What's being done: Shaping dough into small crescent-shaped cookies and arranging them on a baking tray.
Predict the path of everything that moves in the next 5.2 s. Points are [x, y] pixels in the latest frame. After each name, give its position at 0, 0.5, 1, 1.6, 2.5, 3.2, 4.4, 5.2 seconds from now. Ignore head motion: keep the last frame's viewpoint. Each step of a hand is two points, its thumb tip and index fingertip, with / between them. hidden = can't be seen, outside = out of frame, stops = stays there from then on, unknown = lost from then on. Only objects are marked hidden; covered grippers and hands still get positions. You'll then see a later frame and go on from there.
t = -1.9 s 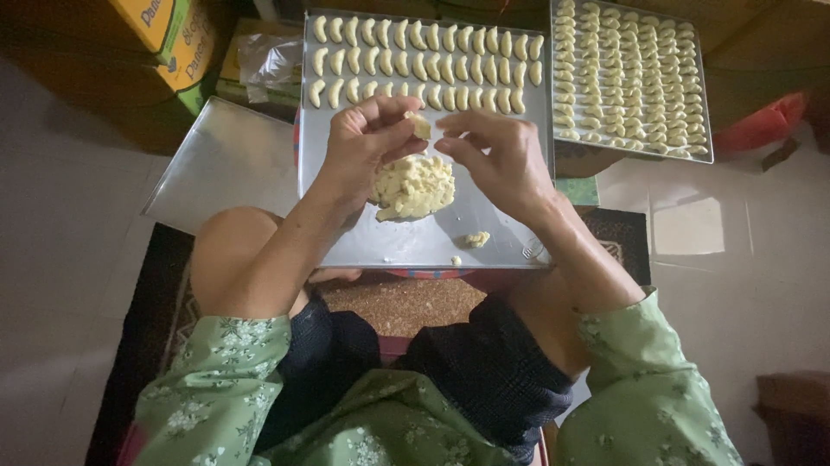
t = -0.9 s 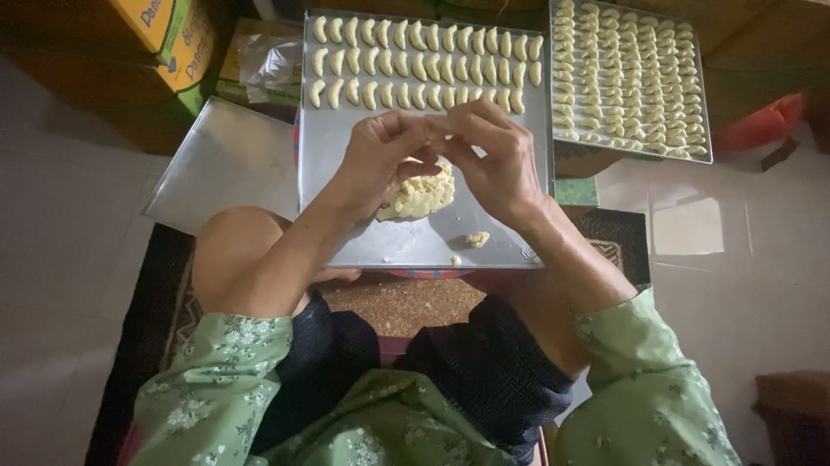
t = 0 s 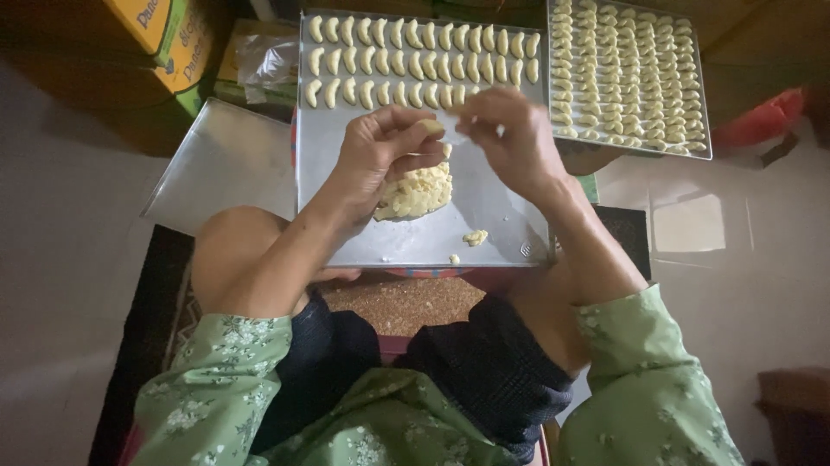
small dough piece: [431, 128] [424, 127] [431, 132] [430, 136] [423, 128] [415, 122] [419, 121] [433, 128]
left hand: [432, 131]/[437, 121] [427, 129]/[432, 113] [434, 134]/[443, 127] [435, 134]/[445, 130] [432, 135]/[431, 113] [406, 114]/[420, 102] [419, 124]/[422, 106] [434, 122]/[455, 139]
right hand: [463, 123]/[451, 110] [455, 119]/[451, 114] [435, 133]/[425, 122] [439, 132]/[434, 126] [432, 136]/[427, 127] [457, 141]/[450, 136] [451, 133]/[444, 118] [437, 130]/[436, 118]

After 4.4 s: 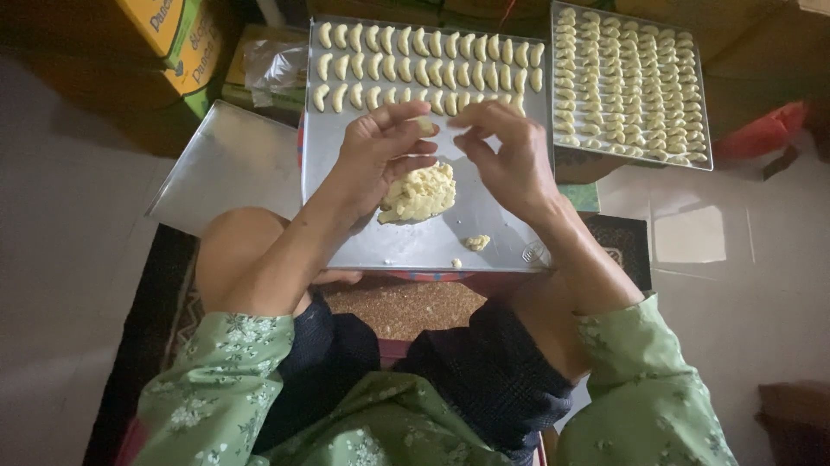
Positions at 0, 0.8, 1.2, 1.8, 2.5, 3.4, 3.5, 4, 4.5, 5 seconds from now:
left hand: [425, 128]/[427, 111] [440, 126]/[459, 144] [439, 126]/[455, 142] [407, 114]/[417, 102] [426, 121]/[443, 114] [425, 118]/[447, 141] [421, 114]/[446, 139] [427, 117]/[456, 142] [429, 123]/[456, 144] [394, 104]/[455, 107]
right hand: [455, 138]/[449, 123] [442, 134]/[441, 123] [444, 135]/[439, 123] [415, 149]/[417, 141] [441, 116]/[436, 111] [429, 133]/[430, 119] [428, 137]/[431, 101] [428, 133]/[429, 114] [435, 128]/[429, 109] [429, 133]/[427, 149]

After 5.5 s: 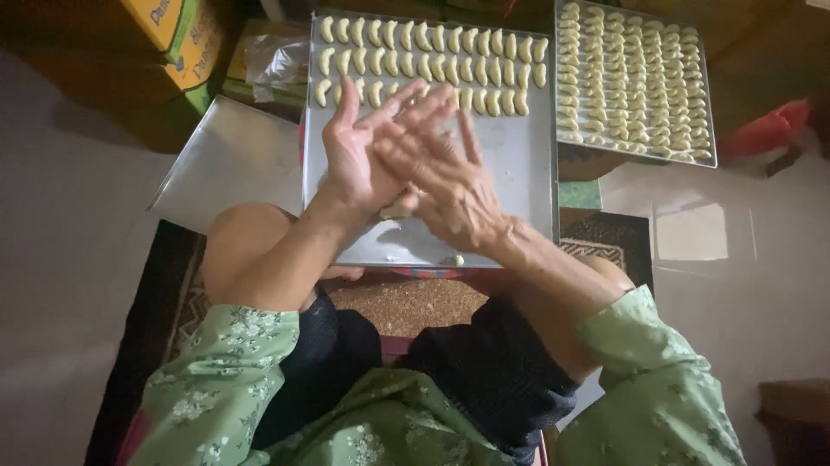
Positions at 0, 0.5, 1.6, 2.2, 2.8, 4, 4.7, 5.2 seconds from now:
small dough piece: [405, 138] [389, 143] [404, 141] [443, 121] [546, 67] hidden [538, 104] [538, 104]
large lump of dough: [409, 199] [409, 199] [409, 199] [409, 199] [409, 199] [409, 199] [393, 159] [404, 150]
left hand: [342, 78]/[428, 81] [347, 88]/[434, 85] [368, 86]/[438, 79] [436, 122]/[452, 119] [410, 109]/[421, 92] [377, 84]/[393, 73] [425, 191]/[427, 135] [421, 153]/[426, 126]
right hand: [398, 195]/[382, 143] [406, 179]/[390, 126] [416, 141]/[411, 132] [447, 118]/[444, 108] [563, 66]/[556, 51] [478, 124]/[485, 92] [416, 190]/[420, 145] [424, 181]/[419, 132]

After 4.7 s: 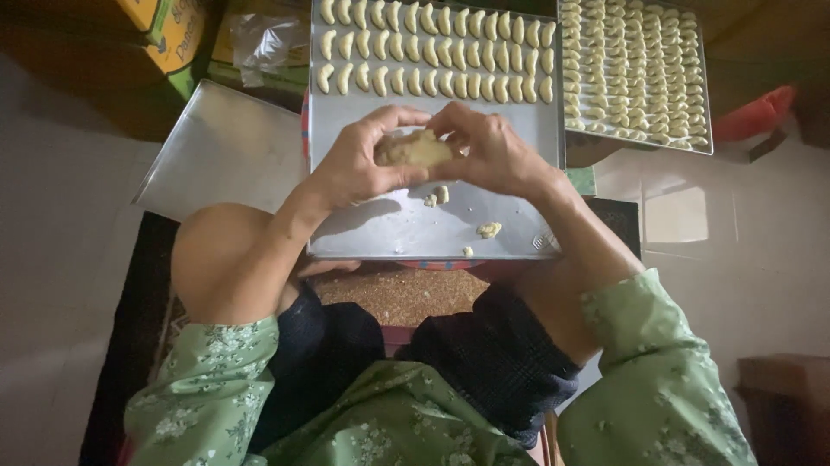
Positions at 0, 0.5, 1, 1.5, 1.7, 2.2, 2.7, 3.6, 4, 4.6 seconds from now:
small dough piece: hidden hidden hidden hidden hidden hidden hidden [457, 154] [458, 135] [453, 173]
left hand: [438, 182]/[439, 124] [432, 142]/[436, 113] [429, 142]/[424, 126] [410, 144]/[409, 125] [407, 143]/[410, 126] [411, 145]/[412, 132] [409, 144]/[412, 131] [401, 142]/[403, 128] stops
right hand: [426, 180]/[429, 133] [435, 171]/[429, 120] [450, 171]/[442, 142] [421, 221]/[453, 173] [426, 201]/[453, 174] [455, 177]/[456, 171] [458, 178]/[455, 172] [463, 156]/[458, 150] [455, 143]/[454, 130] [452, 176]/[443, 172]

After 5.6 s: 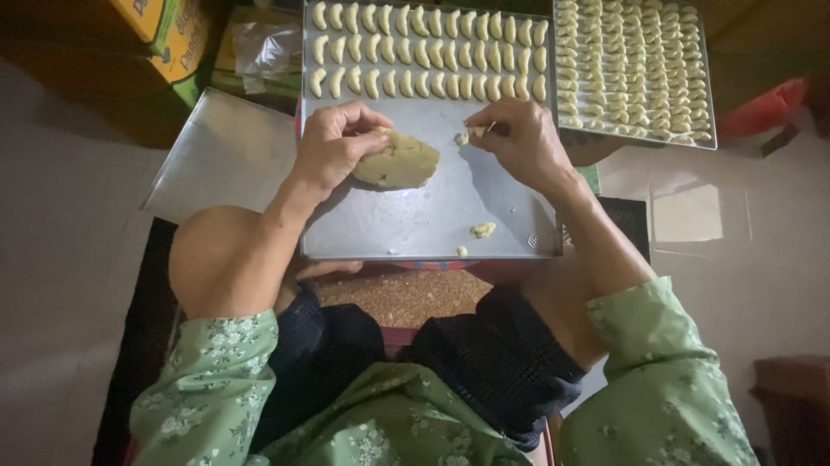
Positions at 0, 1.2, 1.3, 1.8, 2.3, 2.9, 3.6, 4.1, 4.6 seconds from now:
large lump of dough: [396, 160] [455, 194] stops
small dough piece: [471, 133] [468, 141] [465, 138] [441, 136] [434, 133] [442, 143] stops
left hand: [388, 141]/[391, 127] [479, 162]/[470, 120] [464, 148]/[463, 117] [441, 140]/[445, 124] [436, 137]/[442, 121] [447, 139]/[463, 140] [443, 133]/[450, 156] [437, 132]/[450, 159] [438, 130]/[454, 162]
right hand: [476, 138]/[468, 124] [464, 146]/[464, 125] [457, 149]/[458, 127] [467, 140]/[469, 125] [455, 172]/[446, 169] [448, 144]/[442, 137] [430, 160]/[436, 117] [432, 157]/[432, 127] [436, 151]/[433, 128]

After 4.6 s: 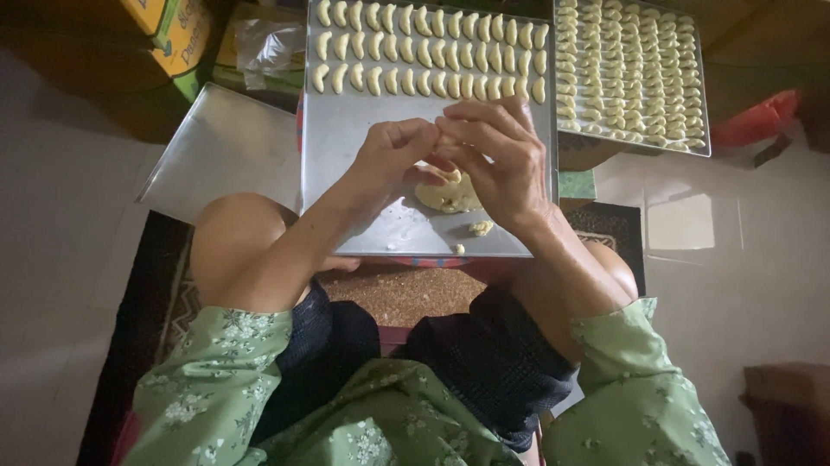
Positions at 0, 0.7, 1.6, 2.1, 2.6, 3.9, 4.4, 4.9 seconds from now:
small dough piece: [444, 138] [441, 138] hidden hidden hidden hidden [380, 149] [393, 150]
left hand: [440, 125]/[455, 158] [437, 125]/[446, 150] [360, 73]/[431, 76] [328, 68]/[415, 58] [326, 70]/[415, 56] [337, 74]/[420, 64] [334, 74]/[421, 65] [344, 74]/[426, 60]
right hand: [438, 146]/[435, 124] [422, 159]/[435, 100] [377, 210]/[373, 168] [388, 212]/[374, 142] [390, 221]/[369, 138] [392, 225]/[365, 156] [386, 213]/[383, 119] [398, 166]/[401, 125]

